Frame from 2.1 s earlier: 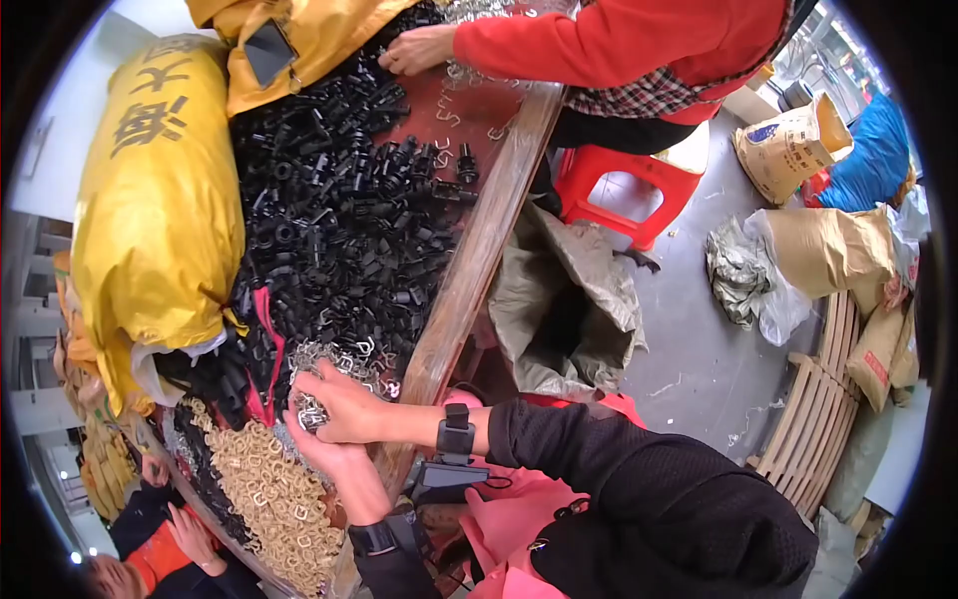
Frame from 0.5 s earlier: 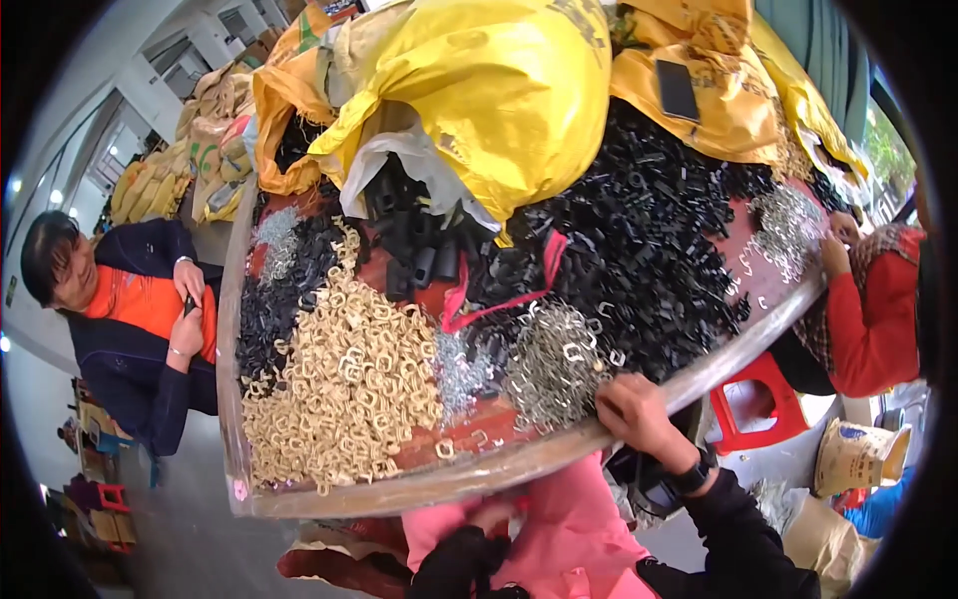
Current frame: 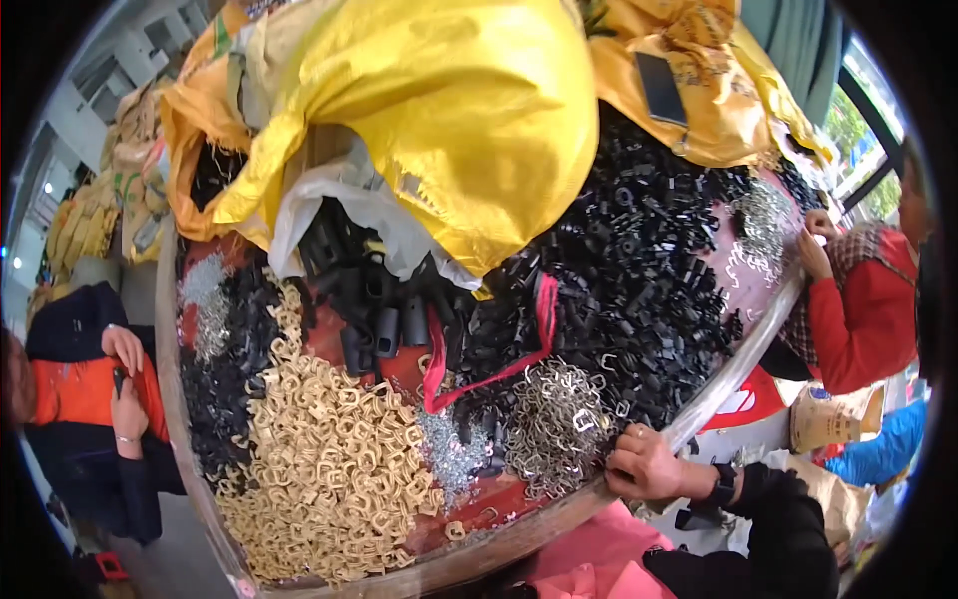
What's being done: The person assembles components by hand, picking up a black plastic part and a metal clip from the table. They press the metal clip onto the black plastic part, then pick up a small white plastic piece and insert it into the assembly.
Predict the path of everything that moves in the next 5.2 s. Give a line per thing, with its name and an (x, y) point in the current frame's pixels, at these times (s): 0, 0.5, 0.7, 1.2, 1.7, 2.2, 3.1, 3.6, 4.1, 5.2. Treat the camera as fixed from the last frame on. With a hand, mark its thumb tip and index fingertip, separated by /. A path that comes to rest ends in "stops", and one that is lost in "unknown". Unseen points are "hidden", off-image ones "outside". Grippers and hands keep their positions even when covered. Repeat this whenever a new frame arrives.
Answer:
handful of black plastic parts: hidden hidden hidden (635, 187) (617, 183) (627, 178) (414, 332) (355, 399) (344, 408) (339, 434)
left hand: (514, 516)/(512, 513) (484, 553)/(481, 539) (530, 545)/(529, 504) (617, 226)/(573, 146) (618, 227)/(603, 160) (625, 215)/(614, 148) (427, 370)/(376, 283) (367, 417)/(311, 367) (348, 441)/(297, 397) (430, 465)/(434, 449)
right hand: (611, 473)/(617, 467) (657, 396)/(661, 386) (685, 266)/(697, 241) (661, 177)/(682, 166) (631, 159)/(628, 154) (644, 151)/(636, 144) (415, 286)/(411, 252) (340, 363)/(338, 334) (337, 367)/(346, 318) (509, 496)/(507, 489)

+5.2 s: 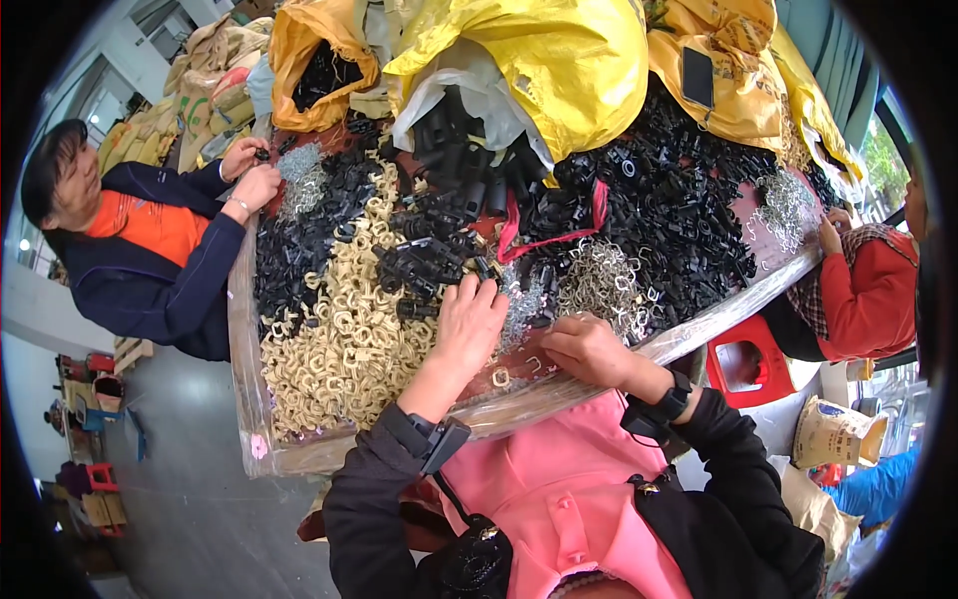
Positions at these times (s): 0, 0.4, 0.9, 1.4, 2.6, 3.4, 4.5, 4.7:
black plastic stem part: hidden (435, 291) (511, 348) (500, 343) (489, 345) (511, 357) (536, 391) (528, 386)
left hand: (490, 314)/(497, 299) (448, 298)/(440, 287) (527, 350)/(523, 337) (521, 345)/(517, 342) (508, 338)/(510, 346) (506, 359)/(524, 340) (529, 399)/(545, 383) (515, 390)/(533, 375)
right hand: (554, 350)/(553, 342) (532, 341)/(536, 334) (533, 334)/(523, 322) (529, 343)/(516, 326) (529, 346)/(525, 335) (544, 368)/(544, 363) (549, 405)/(546, 398) (542, 394)/(540, 385)

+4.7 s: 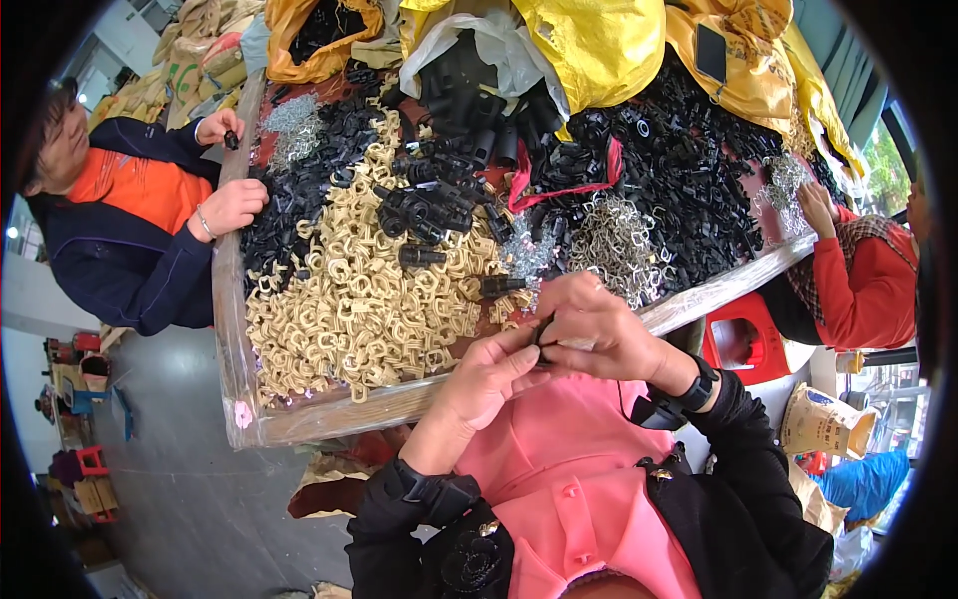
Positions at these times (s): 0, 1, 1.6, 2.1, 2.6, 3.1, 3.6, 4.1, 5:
black plastic stem part: (543, 341) (503, 339) (492, 336) (517, 348) (521, 332) (528, 330) (542, 334) (509, 338) (481, 323)
left hand: (529, 346)/(546, 331) (491, 352)/(503, 340) (479, 350)/(493, 336) (509, 368)/(516, 345) (512, 351)/(522, 328) (516, 347)/(527, 328) (530, 347)/(541, 332) (494, 350)/(504, 338) (474, 340)/(481, 325)
right hand: (559, 350)/(558, 340) (548, 325)/(548, 306) (547, 317)/(549, 304) (541, 343)/(545, 340) (545, 326)/(546, 329) (564, 323)/(561, 329) (555, 351)/(559, 342) (535, 347)/(538, 333) (521, 304)/(525, 302)

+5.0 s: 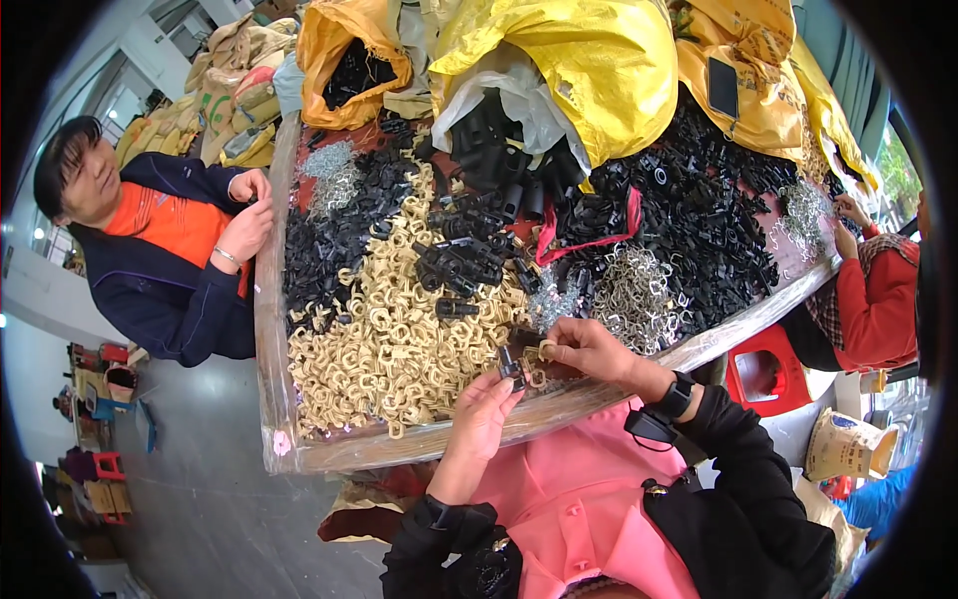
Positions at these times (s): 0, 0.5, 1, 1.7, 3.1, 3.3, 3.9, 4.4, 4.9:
black plastic stem part: (510, 367) (525, 355) (544, 361) (559, 374) (579, 343) (574, 347) (570, 356) (520, 333) (520, 321)
cream plastic piece: (546, 350) (556, 354) (578, 340) (569, 364) (583, 351) (574, 353) hidden hidden hidden
left hand: (504, 382)/(510, 369) (521, 374)/(528, 358) (534, 375)/(542, 361) (550, 387)/(560, 375) (575, 356)/(577, 343) (568, 356)/(574, 345) (560, 349)/(574, 343) (499, 338)/(507, 328) (497, 328)/(502, 310)
right hand: (547, 349)/(551, 347) (557, 350)/(559, 353) (578, 333)/(577, 344) (562, 376)/(566, 365) (599, 361)/(589, 340) (587, 362)/(583, 336) (574, 370)/(569, 342) (543, 198)/(526, 186) (564, 279)/(540, 249)

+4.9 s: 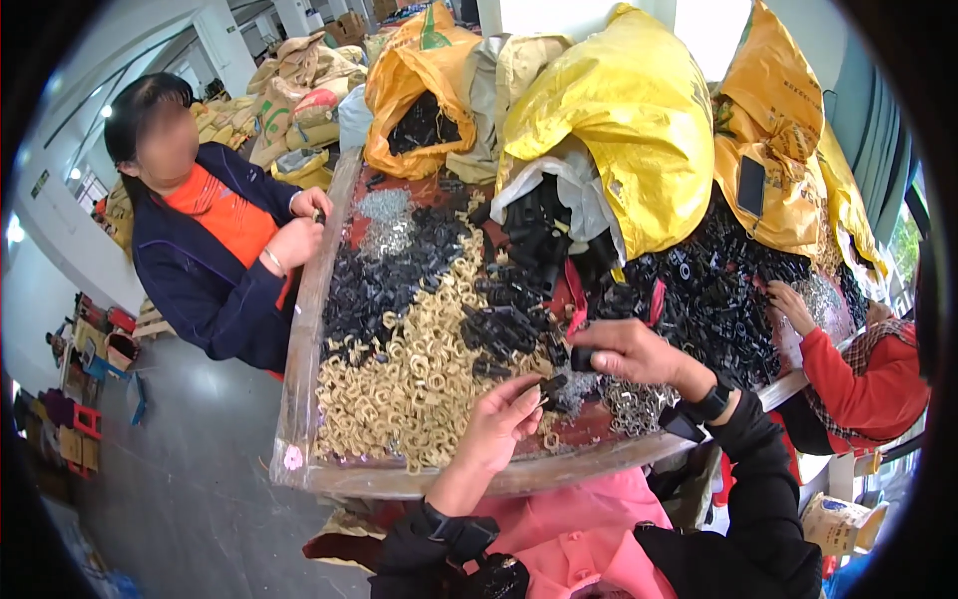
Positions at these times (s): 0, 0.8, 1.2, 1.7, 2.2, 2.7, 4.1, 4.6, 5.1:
black plastic stem part: (548, 388) (559, 430) (584, 433) hidden hidden hidden hidden hidden hidden
black plastic stem part: (547, 403) (547, 403) (547, 403) (547, 403) (547, 403) hidden (580, 437) (580, 432) (592, 447)
black plastic sleeve: (588, 359) (591, 437) (609, 443) (640, 460) (698, 477) hidden hidden hidden hidden
left hand: (527, 392)/(533, 377) (565, 426)/(567, 410) (588, 454)/(584, 406) (619, 467)/(611, 414) (594, 462)/(598, 424) (539, 412)/(545, 394) (592, 440)/(597, 439) (589, 433)/(594, 428) (583, 445)/(597, 434)
right hand: (594, 357)/(576, 329) (595, 450)/(561, 399) (624, 482)/(577, 410) (649, 487)/(628, 436) (691, 491)/(682, 472) (688, 469)/(690, 464) (603, 448)/(605, 438) (601, 442)/(606, 434) (601, 457)/(602, 451)

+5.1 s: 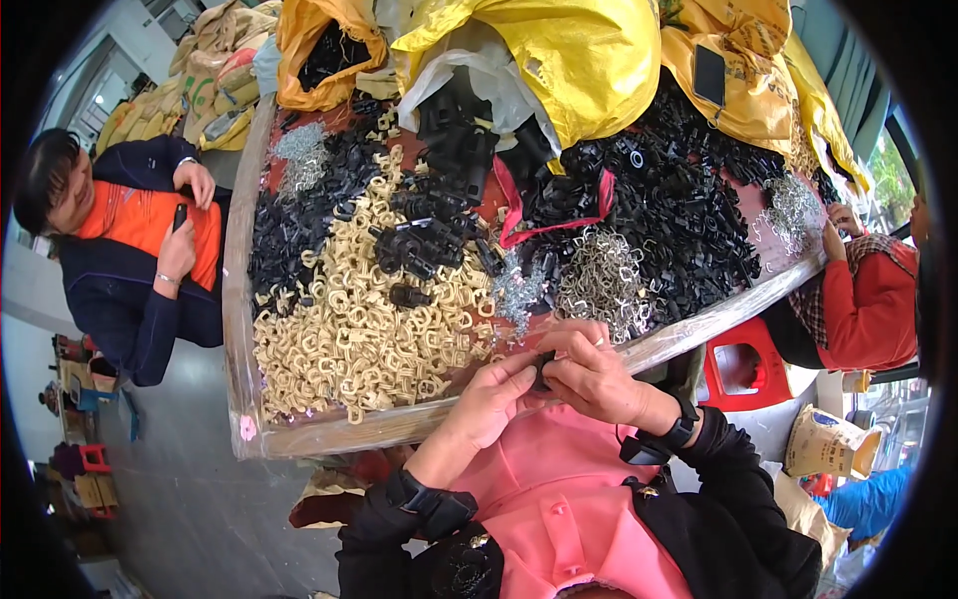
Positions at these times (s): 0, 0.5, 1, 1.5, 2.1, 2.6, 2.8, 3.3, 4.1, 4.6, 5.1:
black plastic stem part: (542, 371) (536, 383) (525, 364) (531, 362) (524, 362) (525, 348) (520, 348) (514, 348) (531, 365) (514, 373) (445, 369)
metal clip: hidden hidden hidden hidden hidden (559, 346) (537, 344) (527, 354) hidden hidden hidden
left hand: (532, 369)/(549, 355) (532, 385)/(547, 372) (517, 371)/(530, 362) (513, 367)/(529, 361) (510, 367)/(526, 361) (510, 364)/(526, 341) (506, 366)/(521, 342) (500, 367)/(515, 344) (517, 379)/(531, 361) (511, 384)/(522, 369) (447, 382)/(456, 369)
right hand: (556, 382)/(554, 376) (548, 398)/(543, 387) (626, 315)/(627, 302) (633, 291)/(633, 290) (622, 302)/(622, 303) (573, 335)/(569, 347) (552, 342)/(547, 351) (543, 355)/(547, 360) (545, 385)/(550, 377) (532, 393)/(535, 380) (501, 327)/(494, 315)

